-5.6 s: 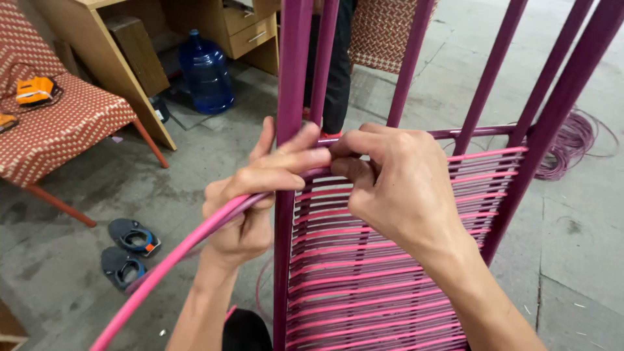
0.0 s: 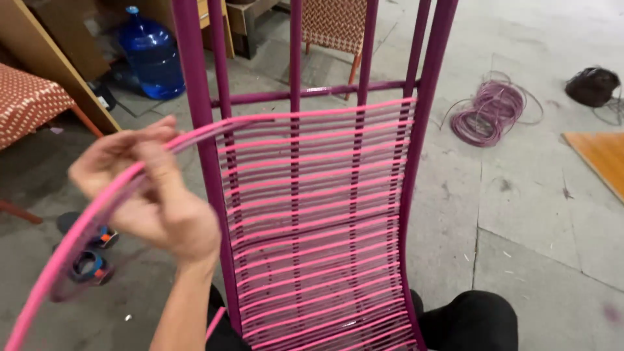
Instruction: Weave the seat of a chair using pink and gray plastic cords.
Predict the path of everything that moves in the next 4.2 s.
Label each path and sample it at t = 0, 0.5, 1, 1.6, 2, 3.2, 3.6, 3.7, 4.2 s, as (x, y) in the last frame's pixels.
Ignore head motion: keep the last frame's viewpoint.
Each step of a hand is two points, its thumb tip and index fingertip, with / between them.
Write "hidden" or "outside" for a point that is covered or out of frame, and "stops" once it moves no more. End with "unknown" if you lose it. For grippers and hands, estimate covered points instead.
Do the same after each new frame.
pink plastic cord: (97, 205) (90, 262) (50, 276) (75, 257) (93, 276) (176, 240) (177, 265) (185, 272) (174, 296)
purple plastic cord: (102, 216) (183, 191) (151, 208) (118, 124) (119, 139) (224, 233) (337, 325) (260, 269) (226, 275)
cutting pliers with yellowish handles: hidden hidden (361, 259) (210, 167) (200, 180) hidden hidden hidden hidden
left hand: (145, 141)/(126, 142) (126, 187)/(131, 190) (145, 127)/(159, 125) (161, 116)/(186, 116) (168, 137)/(186, 126) (236, 271)/(267, 288) (279, 270)/(307, 287) (290, 274)/(316, 294) (257, 302)/(282, 322)

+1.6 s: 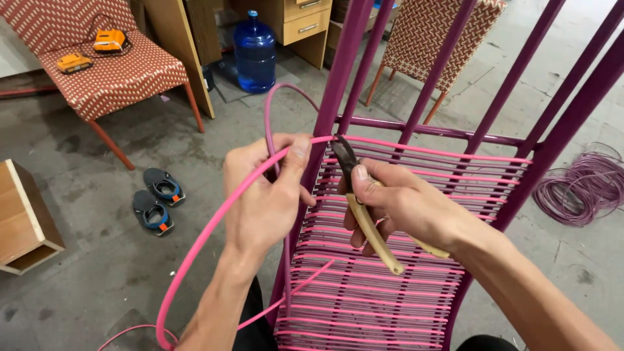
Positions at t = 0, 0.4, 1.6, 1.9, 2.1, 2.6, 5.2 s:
pink plastic cord: (207, 232) (215, 252) (255, 239) (249, 261) (252, 269) (229, 286) hidden
purple plastic cord: (269, 137) (267, 148) (292, 246) outside (306, 289) (276, 283) hidden
left hand: (305, 140)/(316, 143) (306, 158)/(315, 151) (293, 284)/(314, 310) (330, 298)/(351, 324) (339, 304)/(357, 334) (296, 320)/(313, 349) unknown
right hand: (353, 174)/(350, 202) (342, 185)/(339, 205) outside unknown

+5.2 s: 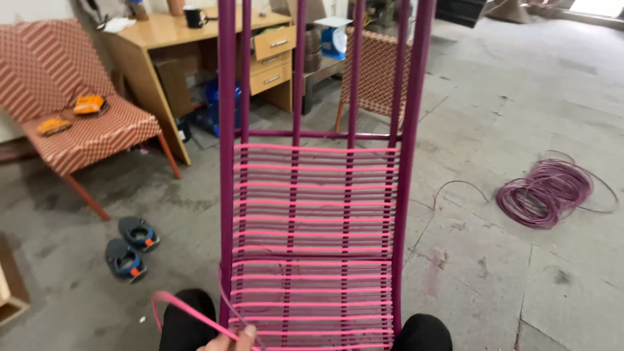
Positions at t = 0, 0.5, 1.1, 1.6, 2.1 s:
pink plastic cord: hidden outside outside (177, 319) (166, 269)
purple plastic cord: hidden outside (191, 347) (211, 271) (215, 260)

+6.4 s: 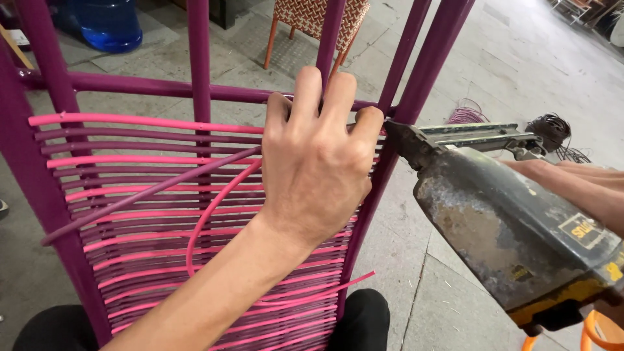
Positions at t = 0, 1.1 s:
pink plastic cord: (191, 258) (204, 254)
purple plastic cord: (146, 193) (156, 182)
left hand: (353, 134)/(358, 129) (343, 136)/(359, 114)

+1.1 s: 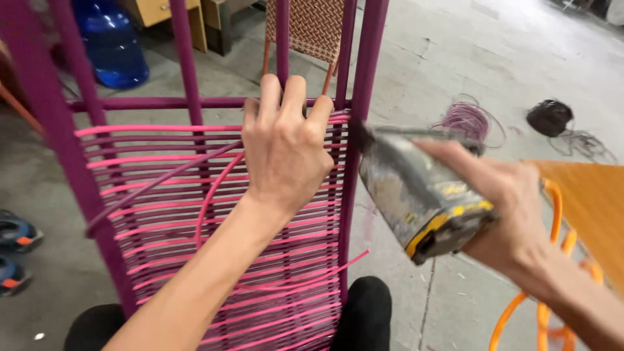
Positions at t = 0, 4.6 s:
pink plastic cord: (199, 239) (111, 330)
purple plastic cord: (156, 182) (79, 201)
left hand: (308, 133)/(317, 113) (246, 122)/(237, 135)

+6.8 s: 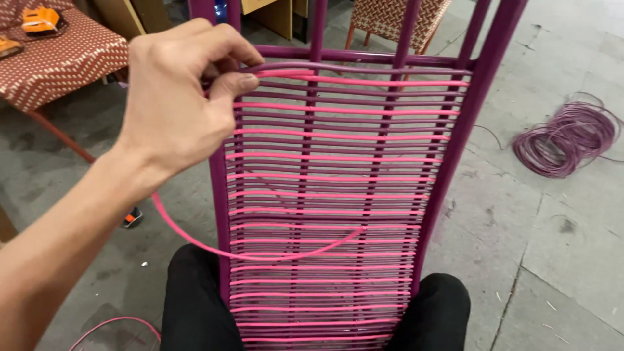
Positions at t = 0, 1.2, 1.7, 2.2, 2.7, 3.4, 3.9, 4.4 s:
pink plastic cord: (190, 239) (123, 255) (159, 226) (243, 197) (285, 212) (251, 153) (239, 128) (175, 204)
purple plastic cord: (263, 67) (302, 83) (318, 88) (271, 127) (271, 127) (253, 103) (264, 85) (278, 86)
left hand: (243, 79)/(253, 58) (251, 99)/(283, 80) (272, 116)/(269, 113) (226, 200)/(237, 182) (252, 224)/(277, 208) (248, 161)/(249, 137) (238, 122)/(236, 103) (275, 93)/(255, 102)

